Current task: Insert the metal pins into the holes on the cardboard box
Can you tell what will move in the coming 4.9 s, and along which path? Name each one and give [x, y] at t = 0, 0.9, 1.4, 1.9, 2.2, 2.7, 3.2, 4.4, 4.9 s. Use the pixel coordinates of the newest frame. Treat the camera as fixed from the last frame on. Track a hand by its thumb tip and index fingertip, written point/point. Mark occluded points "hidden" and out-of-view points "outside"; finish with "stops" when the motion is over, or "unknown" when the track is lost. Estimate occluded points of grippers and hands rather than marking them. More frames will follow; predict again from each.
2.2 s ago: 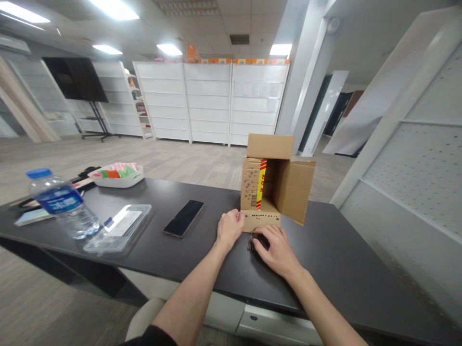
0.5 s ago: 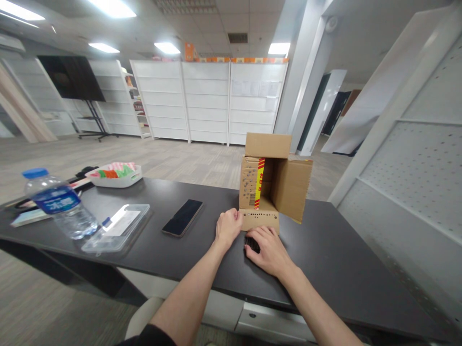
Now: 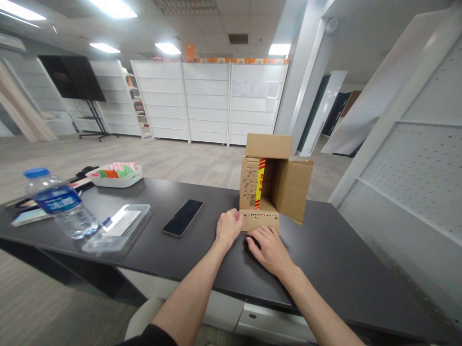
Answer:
right hand: [250, 239]/[247, 240] [259, 217]/[253, 215] [255, 218]/[252, 217] [254, 216]/[253, 217] [254, 218]/[252, 219] [256, 226]/[252, 225] [250, 247]/[248, 241] stops

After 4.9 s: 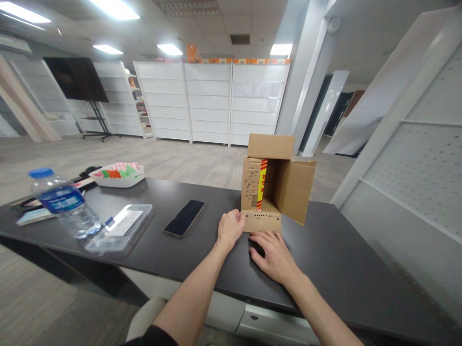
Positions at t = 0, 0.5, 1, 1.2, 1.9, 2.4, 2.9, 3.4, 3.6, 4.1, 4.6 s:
metal pin: hidden hidden [252, 239] [252, 236] [255, 218] [261, 213] [259, 213] [258, 213] [257, 213] stops
right hand: [254, 248]/[248, 241] [254, 245]/[249, 241] [256, 240]/[250, 239] [257, 237]/[250, 236] [259, 220]/[252, 219] [266, 215]/[259, 212] [264, 216]/[257, 212] [262, 216]/[256, 212] [261, 216]/[255, 212] [258, 216]/[256, 216] [258, 218]/[255, 218]

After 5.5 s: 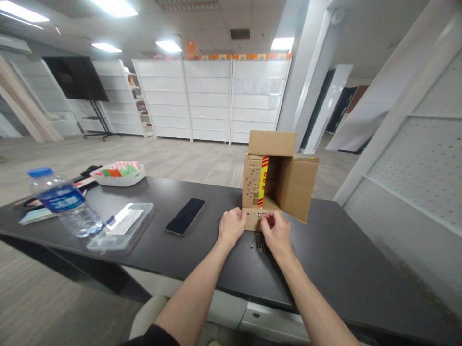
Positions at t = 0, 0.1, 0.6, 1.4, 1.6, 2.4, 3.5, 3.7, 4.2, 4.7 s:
metal pin: hidden hidden hidden hidden hidden [249, 228] [256, 218] [258, 216] stops
right hand: [265, 218]/[265, 219] [265, 220]/[265, 221] [258, 237]/[253, 234] [256, 240]/[250, 242] [255, 240]/[250, 243] [254, 230]/[251, 232] [256, 223]/[253, 222] [258, 221]/[256, 218] [260, 217]/[257, 215] [261, 216]/[258, 214]

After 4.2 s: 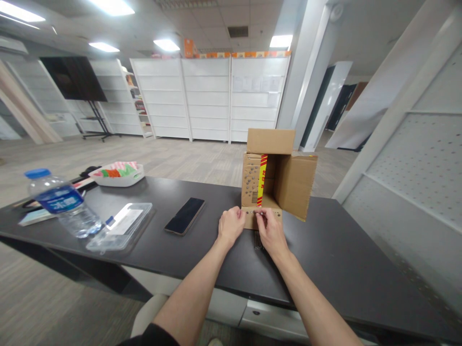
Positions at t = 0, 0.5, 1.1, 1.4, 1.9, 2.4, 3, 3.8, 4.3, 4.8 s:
right hand: [259, 215]/[256, 213] [260, 215]/[257, 213] [260, 214]/[256, 213] [261, 214]/[256, 212] [259, 214]/[254, 211] [257, 217]/[254, 215] [260, 215]/[257, 215] [256, 232]/[251, 233] stops

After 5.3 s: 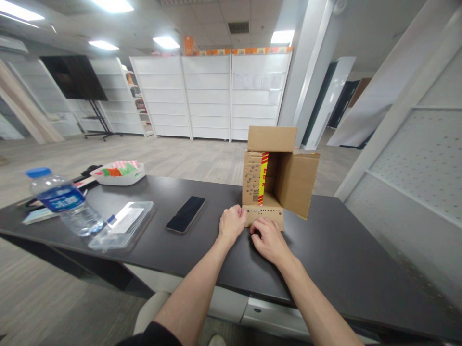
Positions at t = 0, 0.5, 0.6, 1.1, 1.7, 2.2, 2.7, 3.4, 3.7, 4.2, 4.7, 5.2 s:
metal pin: hidden [249, 237] [248, 235] [255, 221] [261, 214] [262, 213] [262, 212] [261, 209] stops
right hand: [258, 235]/[253, 235] [258, 234]/[252, 236] [257, 234]/[252, 235] [258, 223]/[256, 225] [261, 217]/[257, 215] [262, 216]/[258, 213] [262, 215]/[257, 211] stops

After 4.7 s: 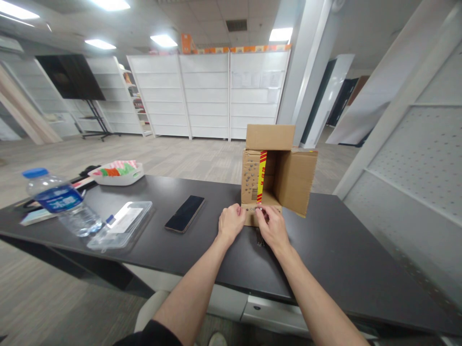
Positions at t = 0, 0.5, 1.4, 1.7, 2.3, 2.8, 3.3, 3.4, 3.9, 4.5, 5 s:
right hand: [259, 210]/[256, 208] [261, 210]/[257, 208] [261, 212]/[255, 207] [262, 212]/[256, 207] [260, 216]/[256, 215] [258, 230]/[252, 231] [258, 231]/[252, 233] stops

